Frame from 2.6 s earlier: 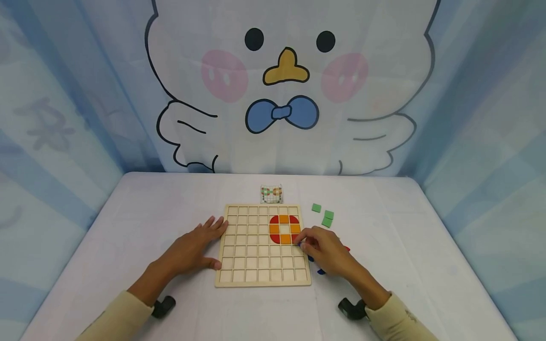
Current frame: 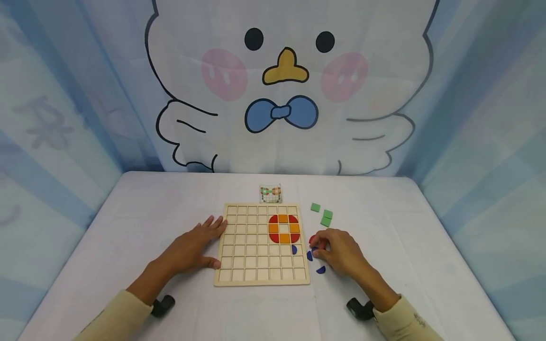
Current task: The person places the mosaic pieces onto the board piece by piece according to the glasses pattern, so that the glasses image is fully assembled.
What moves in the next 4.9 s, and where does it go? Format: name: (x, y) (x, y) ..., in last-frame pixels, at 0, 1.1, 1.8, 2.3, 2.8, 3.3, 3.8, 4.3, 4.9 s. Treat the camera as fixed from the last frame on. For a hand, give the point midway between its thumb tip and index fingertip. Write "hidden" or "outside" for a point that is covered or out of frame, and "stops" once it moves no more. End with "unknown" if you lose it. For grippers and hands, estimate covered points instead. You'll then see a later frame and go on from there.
blue semicircle tile: (314, 250) (315, 257) (308, 252) (296, 262) stops
right hand: (314, 250) (317, 257) (307, 253) (298, 257) (295, 259) (308, 250) (310, 257) (312, 257) (310, 251)

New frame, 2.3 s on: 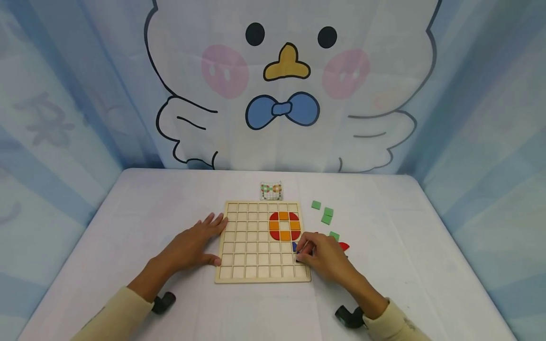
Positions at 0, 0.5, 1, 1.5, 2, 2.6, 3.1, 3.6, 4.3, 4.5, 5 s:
blue semicircle tile: (310, 254) (310, 254) (310, 254) (310, 254) (312, 255) (310, 249) (302, 252) (295, 264) (288, 274) stops
right hand: (298, 254) (296, 256) (309, 248) (311, 255) (313, 255) (311, 249) (302, 252) (296, 259) (289, 271) (289, 271) (308, 245)

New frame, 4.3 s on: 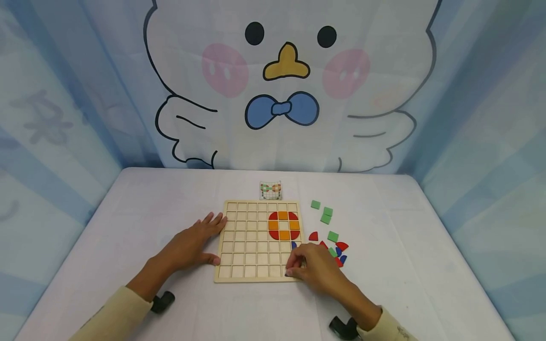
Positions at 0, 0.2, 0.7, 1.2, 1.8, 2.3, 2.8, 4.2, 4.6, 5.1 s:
green square tile: (326, 219) (326, 219) (326, 219) (326, 219) (324, 221) (323, 224) (305, 223) (262, 225) stops
right hand: (288, 270) (288, 271) (307, 244) (324, 220) (323, 219) (323, 223) (308, 221) (265, 222) (278, 214) (316, 205)

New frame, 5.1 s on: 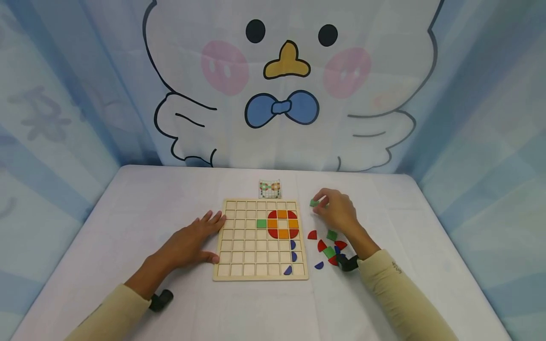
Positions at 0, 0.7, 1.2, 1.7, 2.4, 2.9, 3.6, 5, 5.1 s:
green square tile: (325, 209) (324, 209) (298, 213) (270, 217) (252, 222) stops
right hand: (315, 204) (325, 208) (302, 211) (274, 215) (255, 219) (253, 221) (277, 207) (314, 235) (314, 234)

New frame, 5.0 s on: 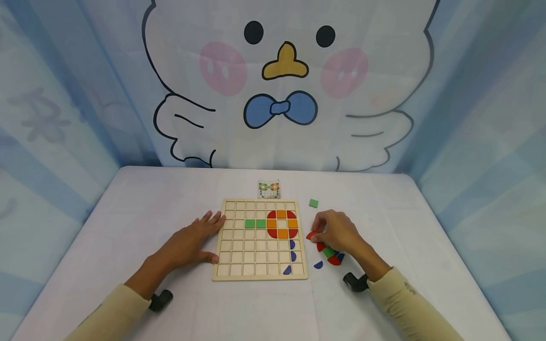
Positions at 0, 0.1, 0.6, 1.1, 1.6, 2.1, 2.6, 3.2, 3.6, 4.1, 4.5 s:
red quarter-circle tile: (311, 236) (311, 236) (302, 222) (279, 216) (260, 212) (252, 212) stops
right hand: (313, 234) (313, 234) (304, 222) (279, 213) (260, 209) (252, 210) (251, 212) (256, 213) (275, 214) (306, 221) (326, 227)

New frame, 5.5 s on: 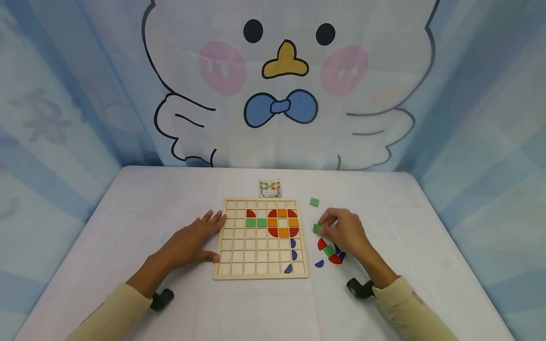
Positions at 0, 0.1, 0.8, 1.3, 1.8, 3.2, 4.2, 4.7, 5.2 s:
green square tile: (317, 228) (315, 225) (283, 217) (260, 215) (242, 214) stops
red quarter-circle tile: (322, 244) (322, 244) (322, 244) (322, 244) (322, 244) (322, 244) (321, 242) (312, 240) (278, 220)
right hand: (320, 226) (317, 223) (285, 214) (262, 211) (246, 211) (279, 206) (320, 242) (310, 234) (281, 216)

